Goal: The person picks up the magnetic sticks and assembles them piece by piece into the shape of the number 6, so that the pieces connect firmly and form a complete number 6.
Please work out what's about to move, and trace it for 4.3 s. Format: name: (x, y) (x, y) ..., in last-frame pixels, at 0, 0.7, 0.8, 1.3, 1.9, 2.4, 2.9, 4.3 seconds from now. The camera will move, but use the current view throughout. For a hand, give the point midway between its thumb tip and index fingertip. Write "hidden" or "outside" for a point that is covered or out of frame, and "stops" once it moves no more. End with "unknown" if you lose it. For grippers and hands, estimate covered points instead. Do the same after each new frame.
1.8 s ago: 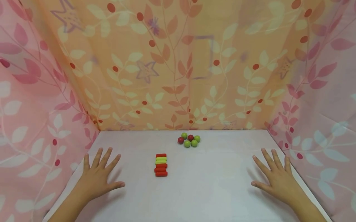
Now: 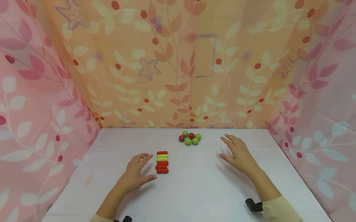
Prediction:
red magnetic stick: (162, 171) (162, 171) (162, 171) (162, 171) (163, 171) (163, 171) (163, 170) (188, 151)
green magnetic ball: (195, 141) (195, 141) (195, 141) (195, 141) (195, 141) (195, 141) (196, 143) (204, 152)
left hand: (153, 167) (158, 169) (158, 169) (158, 171) (158, 173) (158, 174) (158, 173) (185, 152)
right hand: (221, 148) (210, 142) (208, 141) (200, 140) (195, 140) (195, 142) (195, 143) (203, 152)

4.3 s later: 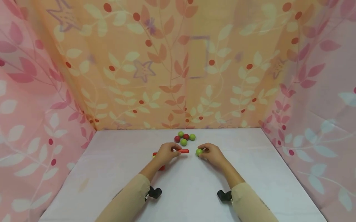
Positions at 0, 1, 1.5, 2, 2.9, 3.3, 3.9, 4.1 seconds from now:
red magnetic stick: (184, 151) (192, 154) stops
green magnetic ball: (184, 142) (184, 142) (184, 142) (184, 142) (184, 142) (185, 143) (178, 149) (179, 153)
left hand: (181, 152) (188, 154) (189, 155) (185, 148) (184, 142) (185, 144) (179, 149) (180, 154)

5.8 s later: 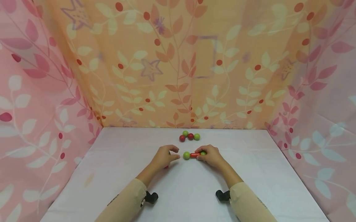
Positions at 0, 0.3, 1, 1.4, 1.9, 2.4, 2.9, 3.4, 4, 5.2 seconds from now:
red magnetic stick: hidden (164, 166) (163, 166) (163, 166) (163, 166) (163, 167) (163, 167) (165, 164) (173, 162) (184, 161)
left hand: (178, 154) (170, 158) (161, 167) (160, 168) (160, 168) (160, 169) (161, 170) (162, 167) (171, 165) (183, 165)

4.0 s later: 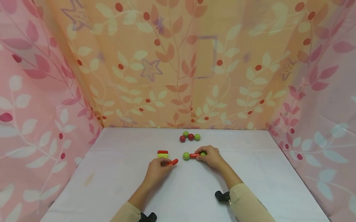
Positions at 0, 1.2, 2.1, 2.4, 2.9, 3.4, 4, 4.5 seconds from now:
red magnetic stick: (173, 163) (184, 162) stops
left hand: (171, 165) (183, 166) stops

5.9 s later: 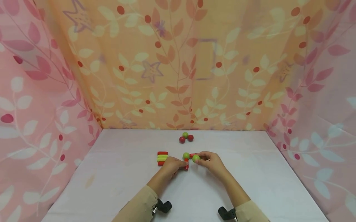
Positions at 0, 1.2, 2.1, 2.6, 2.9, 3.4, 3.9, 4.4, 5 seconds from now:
green magnetic ball: (196, 159) (191, 171) (188, 171) (188, 170) stops
left hand: (185, 166) (186, 166) (187, 165) (180, 164) (172, 165) (161, 165) (160, 165) (161, 167) (162, 169)
right hand: (195, 159) (191, 173) (188, 171) (188, 170) stops

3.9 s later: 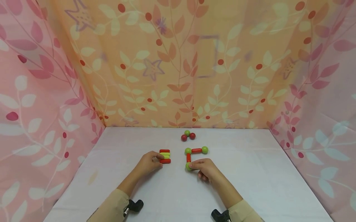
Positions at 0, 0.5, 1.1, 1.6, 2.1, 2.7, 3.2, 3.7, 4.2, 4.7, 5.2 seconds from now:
red magnetic stick: (165, 161) (165, 163) (167, 164) (173, 166) (179, 170) (184, 172) stops
left hand: (162, 163) (163, 165) (164, 167) (170, 170) (176, 175) (183, 177) (186, 178) stops
right hand: (189, 166) (189, 166) (189, 166) (188, 165) (188, 165) (187, 164) (187, 165) (191, 157) (193, 131) (193, 132) (193, 135)

